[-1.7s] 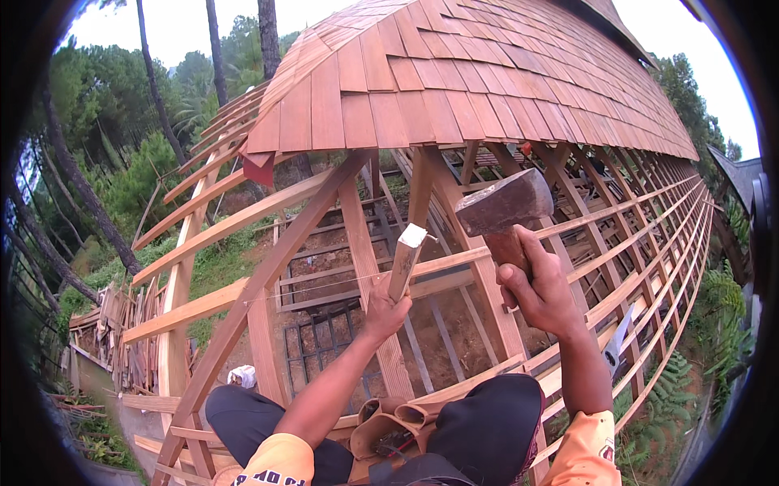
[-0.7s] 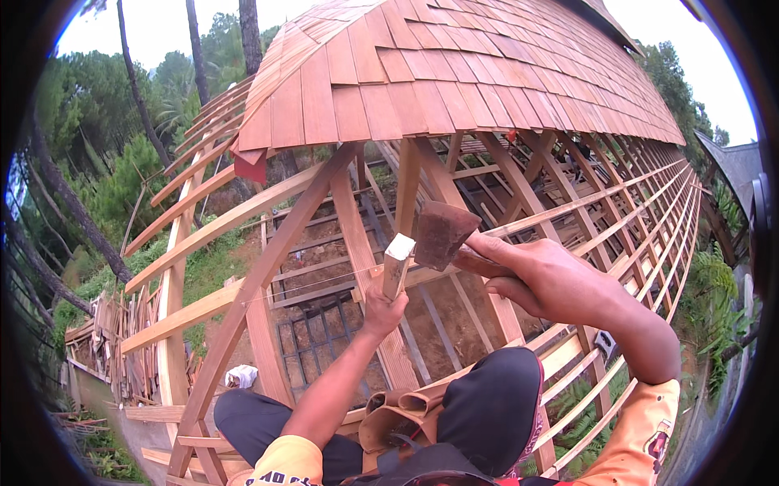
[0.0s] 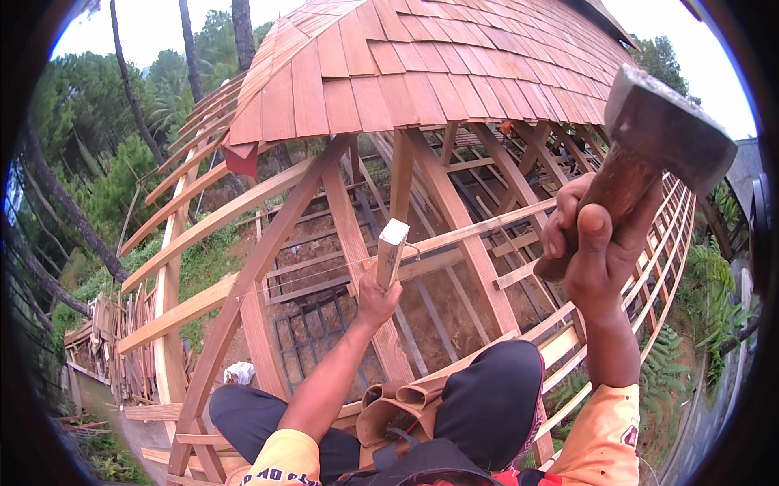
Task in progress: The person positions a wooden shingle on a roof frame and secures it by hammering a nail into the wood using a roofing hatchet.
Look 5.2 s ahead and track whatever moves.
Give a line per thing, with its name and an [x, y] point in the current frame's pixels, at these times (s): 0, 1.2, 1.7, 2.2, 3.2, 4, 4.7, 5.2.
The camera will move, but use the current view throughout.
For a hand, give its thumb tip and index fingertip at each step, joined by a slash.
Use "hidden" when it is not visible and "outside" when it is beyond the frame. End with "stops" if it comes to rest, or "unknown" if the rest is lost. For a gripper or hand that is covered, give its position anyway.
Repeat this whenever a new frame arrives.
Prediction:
roofing hatchet with wooden handle: [639, 164] [406, 327] [420, 311] [489, 220] [496, 202] [454, 305] [394, 324] [445, 301]
short pale wooden batten: [388, 255] [335, 383] [344, 378] [387, 250] [387, 234] [334, 363] [326, 378] [342, 353]
left hand: [395, 283]/[391, 279] [368, 346]/[370, 360] [373, 349]/[371, 356] [396, 276]/[391, 277] [394, 262]/[385, 263] [364, 330]/[358, 339] [358, 339]/[356, 352] [362, 333]/[356, 339]
right hand: [595, 218]/[634, 144] [421, 342]/[417, 329] [422, 329]/[425, 319] [481, 259]/[486, 236] [490, 249]/[505, 217] [459, 328]/[462, 306] [410, 334]/[410, 324] [437, 315]/[444, 316]

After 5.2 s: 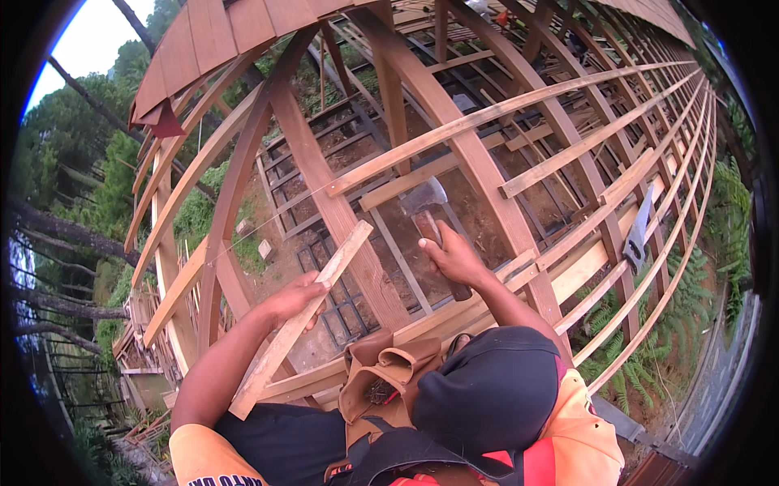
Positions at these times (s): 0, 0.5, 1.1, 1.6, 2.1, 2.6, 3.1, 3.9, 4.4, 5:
roofing hatchet with wooden handle: [428, 222] [522, 278] [532, 309] [524, 305] [522, 311] [526, 311] [508, 293] [491, 294] [490, 296] [485, 293]
short pale wooden batten: [304, 316] [271, 259] [241, 255] [255, 250] stops
left hand: [329, 283]/[326, 290] [277, 280]/[262, 256] [258, 256]/[250, 239] [273, 243]/[271, 236] [279, 232]/[278, 228] [347, 311]/[337, 300] [412, 395]/[418, 383] [417, 400]/[417, 395] [410, 405]/[414, 401] [307, 189]/[307, 194]
right hand: [420, 242]/[430, 240] [494, 298]/[510, 285] [507, 326]/[517, 324] [502, 325]/[513, 321] [500, 330]/[510, 326] [504, 329]/[512, 327] [487, 312]/[495, 311] [474, 317]/[483, 313] [471, 321]/[480, 320] [466, 316]/[474, 312]

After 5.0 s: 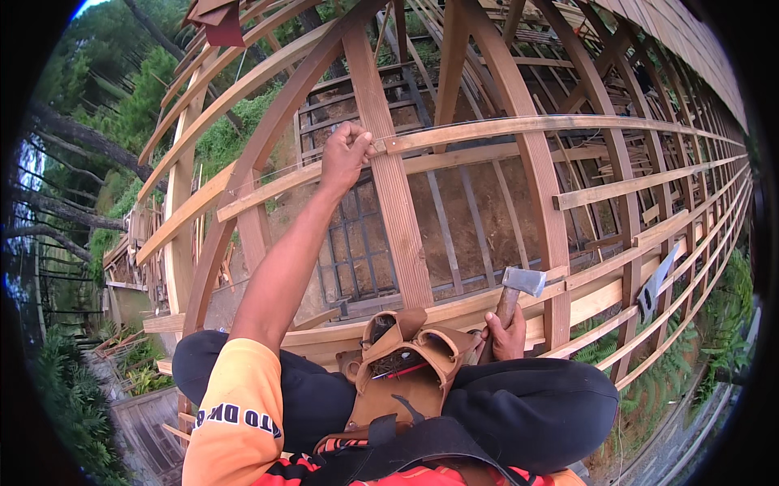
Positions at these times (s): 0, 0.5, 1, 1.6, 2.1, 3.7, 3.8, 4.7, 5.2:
roofing hatchet with wooden handle: [512, 296] [521, 278] [404, 127] [385, 147] [397, 152] [408, 196] [409, 196] [412, 194] [412, 190]
short pale wooden batten: [301, 176] [301, 176] [291, 177] [287, 178] [291, 176] [296, 178] [298, 177] [298, 177] [283, 183]
left hand: [371, 134]/[368, 139] [370, 140]/[367, 142] [378, 150]/[375, 151] [381, 152]/[377, 152] [384, 155]/[381, 155] [307, 188]/[315, 167] [313, 188]/[316, 167] stops
right hand: [488, 313]/[496, 311] [503, 303]/[515, 296] [421, 162]/[417, 129] [397, 174]/[401, 150] [412, 178]/[415, 159] [389, 215]/[398, 210] stops

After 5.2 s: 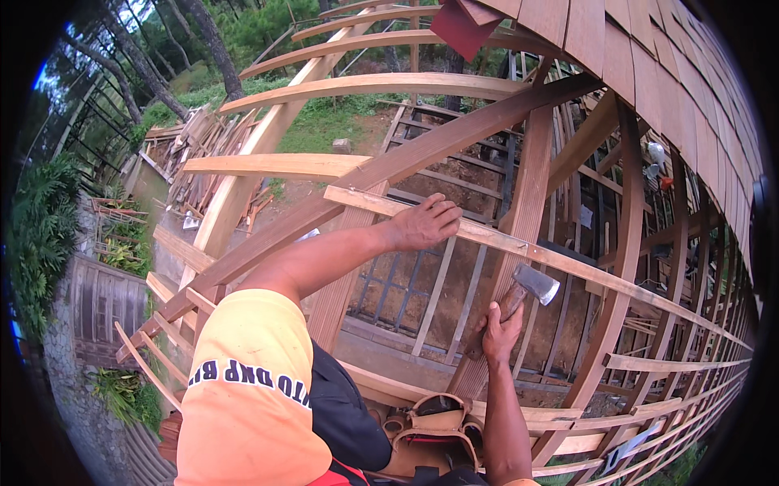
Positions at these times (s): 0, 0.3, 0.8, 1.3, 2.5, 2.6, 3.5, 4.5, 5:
roofing hatchet with wooden handle: [522, 293] [528, 295] [542, 265] [535, 262] [691, 228] [701, 299] [505, 284] [516, 280] [586, 250]
left hand: [441, 232]/[455, 221] [448, 239]/[463, 224] [438, 228]/[445, 218] [439, 223]/[444, 218] [441, 223]/[444, 219] [439, 225]/[442, 220] [438, 219]/[467, 200] [445, 225]/[450, 217] [441, 224]/[449, 219]
right hand: [494, 302]/[501, 301] [501, 303]/[506, 305] [534, 287]/[545, 273] [529, 293]/[540, 280] [648, 234]/[666, 210] [682, 289]/[707, 250] [502, 306]/[514, 298] [507, 300]/[519, 288] [559, 264]/[572, 248]

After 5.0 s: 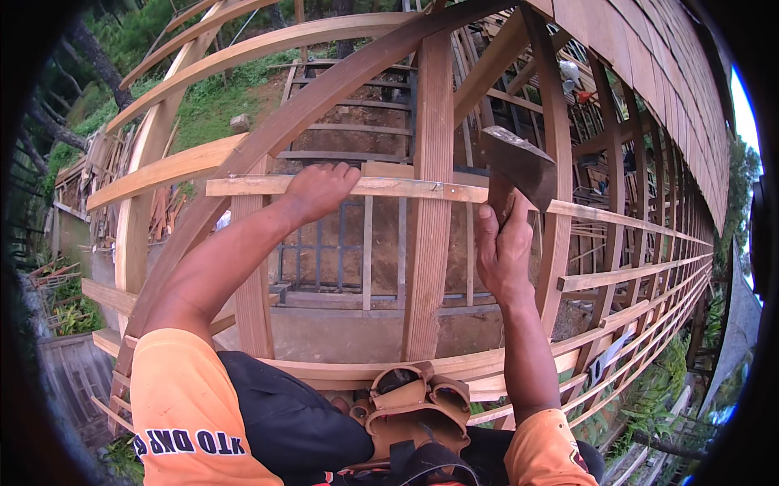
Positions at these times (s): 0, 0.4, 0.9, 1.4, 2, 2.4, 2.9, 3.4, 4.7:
roofing hatchet with wooden handle: [511, 185] [653, 183] [531, 132] [499, 162] [516, 147] [491, 167] [622, 203] [506, 185] [437, 250]
right hand: [482, 207]/[494, 185] [615, 199]/[624, 140] [504, 164]/[513, 152] [488, 180]/[492, 192] [506, 164]/[509, 172] [487, 199]/[498, 179] [572, 222]/[583, 169] [487, 210]/[503, 194] [423, 265]/[432, 265]

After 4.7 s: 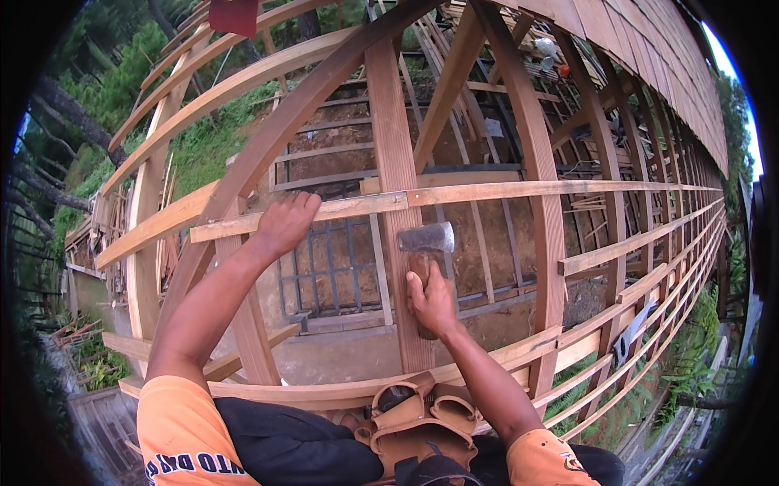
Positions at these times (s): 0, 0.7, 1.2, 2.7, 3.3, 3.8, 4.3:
roofing hatchet with wooden handle: [422, 258] [421, 258] [421, 257] [432, 205] [464, 182] [447, 198] [426, 222]
left hand: [303, 213]/[307, 205] [304, 212]/[308, 205] [303, 212]/[307, 206] [319, 209]/[319, 204] [317, 207]/[316, 201] [318, 209]/[318, 202] [321, 200]/[322, 193]
right hand: [410, 275]/[420, 273] [409, 275]/[420, 271] [409, 275]/[420, 270] [436, 238]/[448, 224] [455, 214]/[455, 212] [434, 233]/[439, 226] [423, 253]/[435, 253]

